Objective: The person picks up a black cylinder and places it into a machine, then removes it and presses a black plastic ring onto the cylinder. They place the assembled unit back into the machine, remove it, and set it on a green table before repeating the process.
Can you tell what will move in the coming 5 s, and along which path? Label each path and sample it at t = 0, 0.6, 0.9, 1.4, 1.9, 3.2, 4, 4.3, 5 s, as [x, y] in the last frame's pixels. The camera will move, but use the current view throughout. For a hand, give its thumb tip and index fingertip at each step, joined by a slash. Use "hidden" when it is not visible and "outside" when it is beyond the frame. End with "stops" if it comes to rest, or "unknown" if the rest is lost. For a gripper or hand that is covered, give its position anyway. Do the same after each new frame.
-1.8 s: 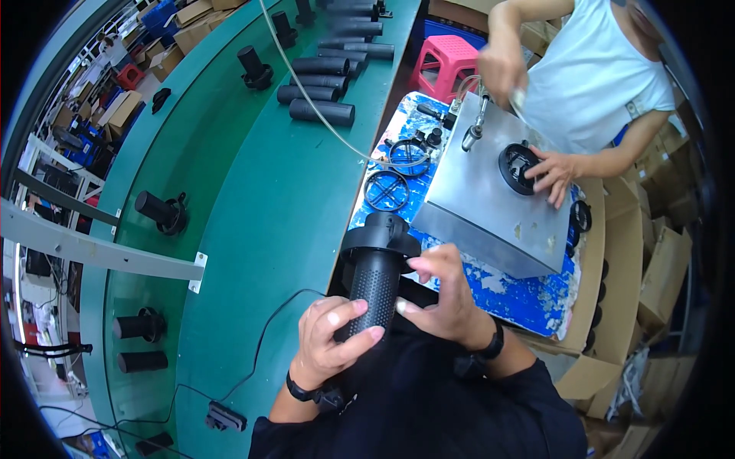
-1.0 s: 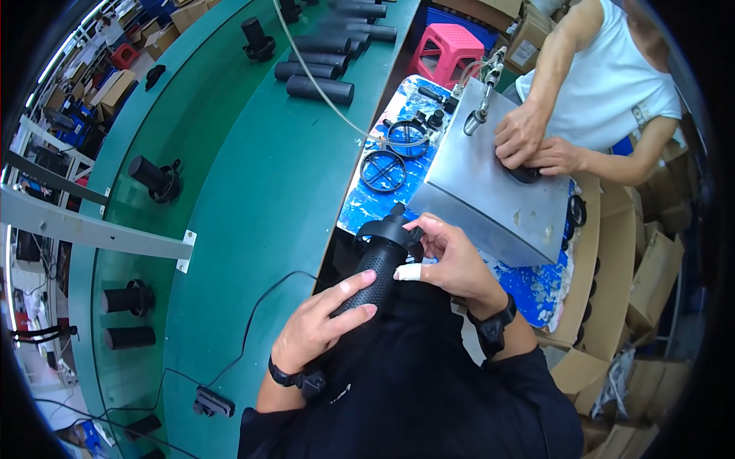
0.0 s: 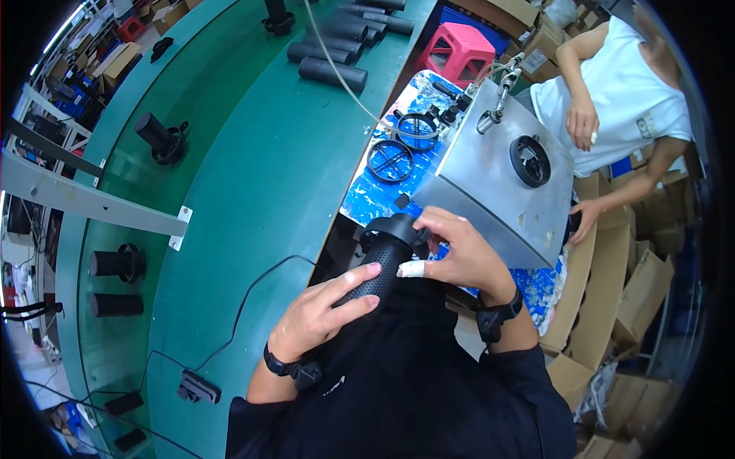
black cylinder with ring attached: [381, 259] [352, 247] [325, 232] [215, 64] [233, 50] stops
black cylinder: [333, 75] [333, 75] [333, 75] [333, 75] [333, 75] [346, 190] [427, 289] [425, 277] [569, 153]
left hand: [360, 305]/[373, 296] [350, 302]/[320, 267] [328, 279]/[289, 231] [219, 59]/[202, 42] [199, 83]/[192, 67] [323, 185]/[365, 193] [396, 307]/[411, 276] [391, 307]/[408, 264] [383, 282]/[392, 263]
right hand: [404, 275]/[418, 240] [397, 267]/[413, 240] [400, 255]/[411, 238] [407, 242]/[418, 242] [411, 237]/[421, 236] [400, 220]/[404, 217] [427, 287]/[444, 270] [418, 274]/[434, 256] [561, 148]/[568, 142]

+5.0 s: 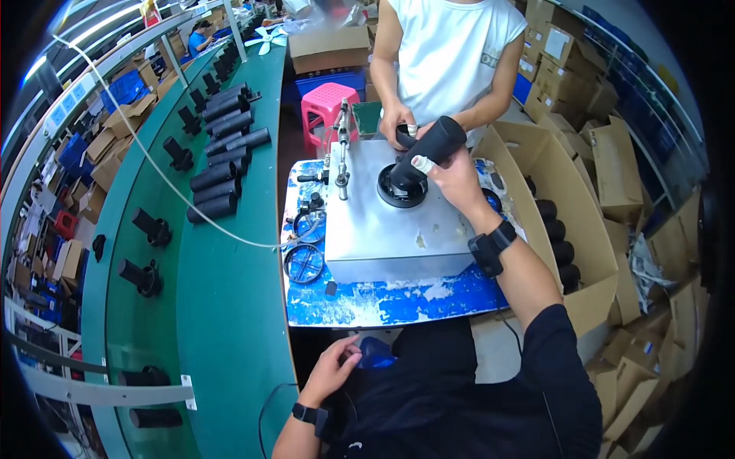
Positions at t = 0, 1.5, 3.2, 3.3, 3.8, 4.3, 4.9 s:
black cylinder: [427, 153] [450, 171] [427, 152] [421, 157] [404, 158] [409, 163] [407, 164]
left hand: [359, 356]/[358, 337] [393, 208]/[395, 193] [356, 244]/[362, 234] [351, 254]/[358, 246] [352, 256]/[361, 252] [356, 256]/[366, 254] [337, 246]/[342, 242]
right hand: [419, 154]/[424, 141] [439, 194]/[425, 147] [419, 153]/[430, 130] [413, 157]/[427, 134] [392, 171]/[410, 135] [406, 182]/[403, 150] [402, 183]/[413, 148]

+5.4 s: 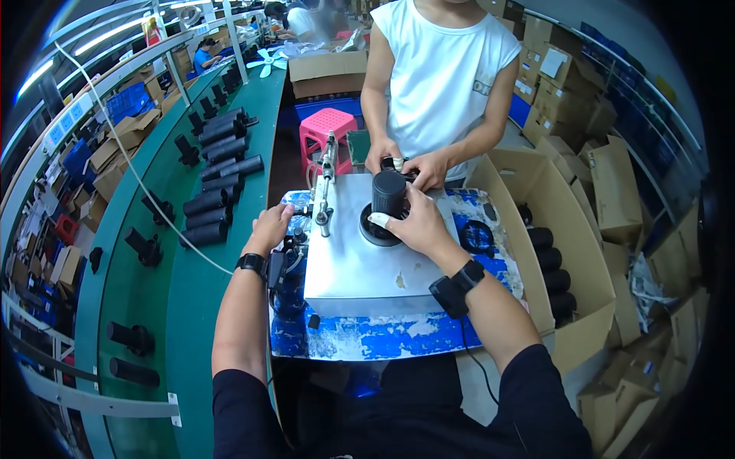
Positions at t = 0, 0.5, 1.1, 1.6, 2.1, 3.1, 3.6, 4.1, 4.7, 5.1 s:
black cylinder: [387, 200] [415, 154] [296, 386] [132, 301] [137, 278] stops
black plastic ring: [382, 226] [393, 182] [294, 348] [153, 300] [150, 281] stops
black cylinder: [134, 372] [134, 372] [134, 372] [134, 372] [134, 372] [371, 377] [431, 384] [397, 391] [357, 374] [366, 225]
left hand: [292, 206]/[289, 210] [292, 323]/[291, 308] [328, 420]/[315, 423] [158, 280]/[136, 266] [143, 281]/[124, 269] [367, 379]/[347, 337] [384, 393]/[391, 377] [365, 400]/[361, 376] [352, 397]/[343, 365] [342, 382]/[342, 366]
right hand: [382, 219]/[394, 188] [403, 159]/[417, 135] [315, 400]/[309, 402] [351, 350]/[342, 343] [355, 350]/[349, 348] [356, 389]/[359, 353] [417, 376]/[402, 360] [386, 386]/[385, 366] [361, 387]/[363, 349] [416, 179]/[424, 170]

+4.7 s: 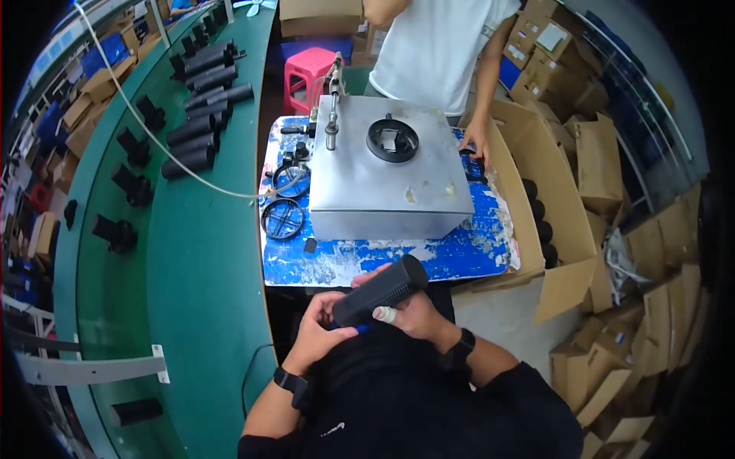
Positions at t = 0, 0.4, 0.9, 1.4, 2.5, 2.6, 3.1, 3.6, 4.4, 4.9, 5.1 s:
black cylinder: [379, 291] [427, 108] [397, 118] [396, 114] [404, 118] [404, 119] [408, 117] [407, 117] [344, 278] [273, 319] [153, 278]
black plastic ring: [393, 140] [393, 140] [393, 140] [393, 140] [393, 140] [393, 140] [393, 140] [393, 140] [325, 232] [276, 272] [178, 264]
left hand: [356, 330]/[344, 295] [343, 314]/[342, 297] [346, 318]/[346, 304] [344, 316]/[343, 302] [345, 317]/[345, 303] [342, 318]/[342, 305] [290, 167]/[290, 165] [294, 125]/[288, 130] [320, 337]/[294, 321] [308, 345]/[298, 335] [180, 278]/[147, 260]
right hand: [373, 313]/[372, 273] [435, 100]/[439, 95] [383, 133]/[409, 105] [382, 134]/[407, 110] [397, 131]/[401, 96] [394, 133]/[398, 99] [389, 139]/[395, 108] [385, 140]/[400, 111] [328, 287]/[321, 262] [308, 318]/[300, 304] [349, 289]/[343, 276]

